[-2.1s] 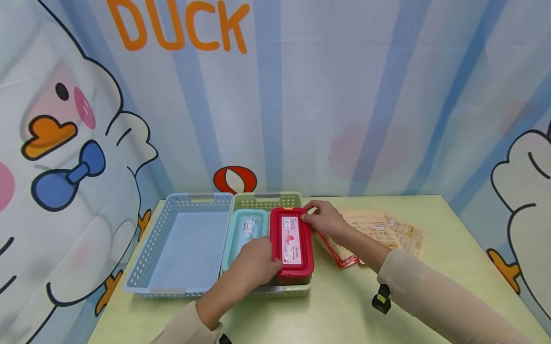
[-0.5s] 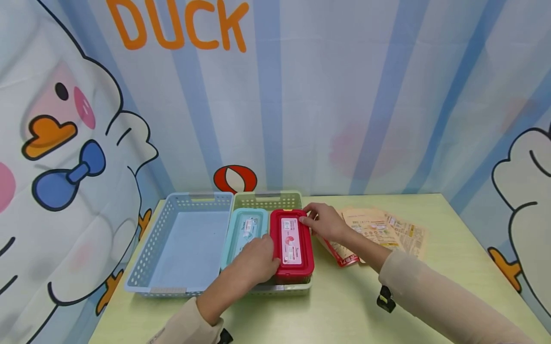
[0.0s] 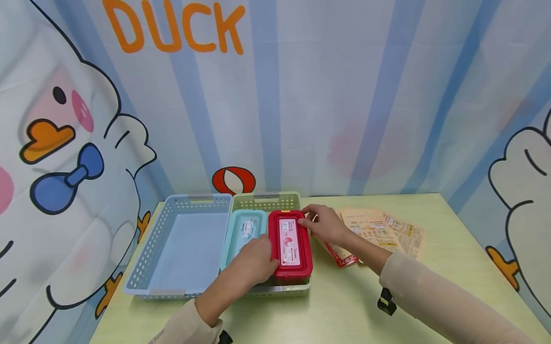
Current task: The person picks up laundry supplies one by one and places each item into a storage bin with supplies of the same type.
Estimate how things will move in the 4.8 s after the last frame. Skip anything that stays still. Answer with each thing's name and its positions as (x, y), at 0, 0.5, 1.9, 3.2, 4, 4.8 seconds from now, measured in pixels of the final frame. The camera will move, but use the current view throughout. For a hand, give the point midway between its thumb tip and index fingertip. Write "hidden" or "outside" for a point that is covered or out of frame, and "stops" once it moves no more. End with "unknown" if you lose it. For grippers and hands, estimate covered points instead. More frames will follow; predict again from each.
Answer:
left hand: (275, 250) (277, 249) (293, 196) (301, 200) (339, 210) (353, 230)
right hand: (297, 215) (300, 219) (333, 194) (360, 192) (375, 191) (374, 191)

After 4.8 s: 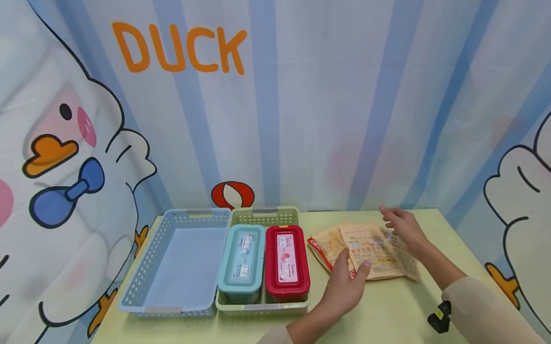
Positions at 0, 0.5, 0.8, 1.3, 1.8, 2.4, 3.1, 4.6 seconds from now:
beige printed pouch: (372, 251) (372, 251) (371, 251) (371, 252) (370, 245) (359, 218) (349, 207) (301, 200)
left hand: (352, 246) (348, 251) (348, 253) (353, 254) (350, 245) (331, 223) (318, 213) (276, 208)
right hand: (373, 205) (372, 212) (370, 218) (373, 223) (374, 218) (369, 194) (362, 181) (320, 194)

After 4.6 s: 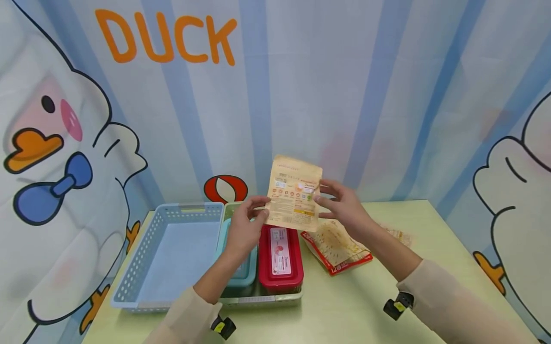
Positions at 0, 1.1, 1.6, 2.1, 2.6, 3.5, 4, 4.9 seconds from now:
beige printed pouch: (294, 194) (242, 188) (226, 188) (207, 192) (199, 211) (176, 243) (176, 253) (180, 267)
left hand: (269, 202) (219, 197) (206, 194) (188, 193) (187, 206) (174, 228) (176, 235) (183, 251)
right hand: (313, 188) (269, 187) (253, 187) (237, 191) (226, 200) (197, 219) (193, 228) (193, 232)

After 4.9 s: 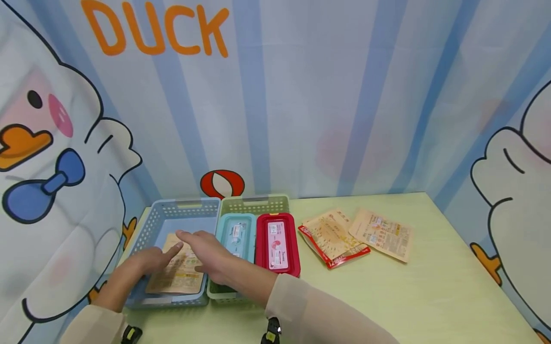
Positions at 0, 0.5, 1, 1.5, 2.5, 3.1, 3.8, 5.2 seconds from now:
left hand: (180, 247) (181, 245) (181, 242) (181, 231) (211, 211) (231, 202) (258, 211) (323, 207)
right hand: (190, 229) (195, 225) (199, 224) (201, 220) (240, 209) (259, 200) (287, 203) (333, 188)

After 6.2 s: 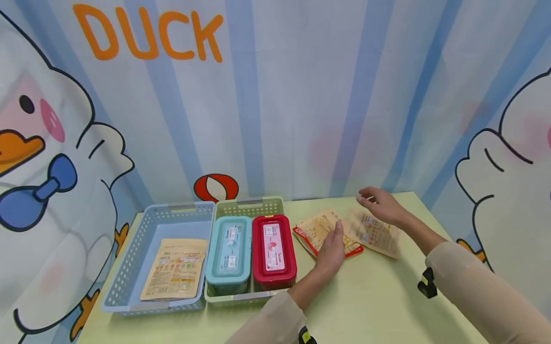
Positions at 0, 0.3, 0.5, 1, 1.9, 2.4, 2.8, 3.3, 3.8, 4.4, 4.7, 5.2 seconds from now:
beige printed pouch: (374, 231) (374, 231) (374, 231) (372, 232) (369, 236) (359, 221) (352, 209) (344, 205) (331, 201) (321, 199) (313, 197) (304, 193)
left hand: (335, 221) (336, 222) (338, 226) (345, 230) (348, 227) (342, 215) (335, 205) (324, 201) (308, 197) (298, 196) (291, 194) (281, 191)
right hand: (350, 193) (354, 200) (359, 205) (366, 214) (369, 217) (363, 205) (358, 196) (355, 189) (345, 185) (335, 182) (328, 183) (322, 181)

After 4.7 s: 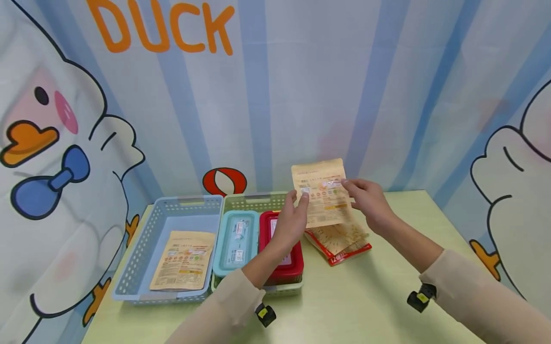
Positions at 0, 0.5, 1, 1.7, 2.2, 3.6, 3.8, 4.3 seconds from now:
beige printed pouch: (322, 193) (313, 189) (301, 186) (279, 181) (261, 176) (207, 182) (199, 188) (187, 203)
left hand: (299, 190) (289, 187) (277, 183) (255, 175) (240, 169) (187, 170) (179, 175) (167, 186)
right hand: (337, 180) (331, 178) (321, 176) (303, 173) (287, 169) (240, 174) (232, 177) (220, 190)

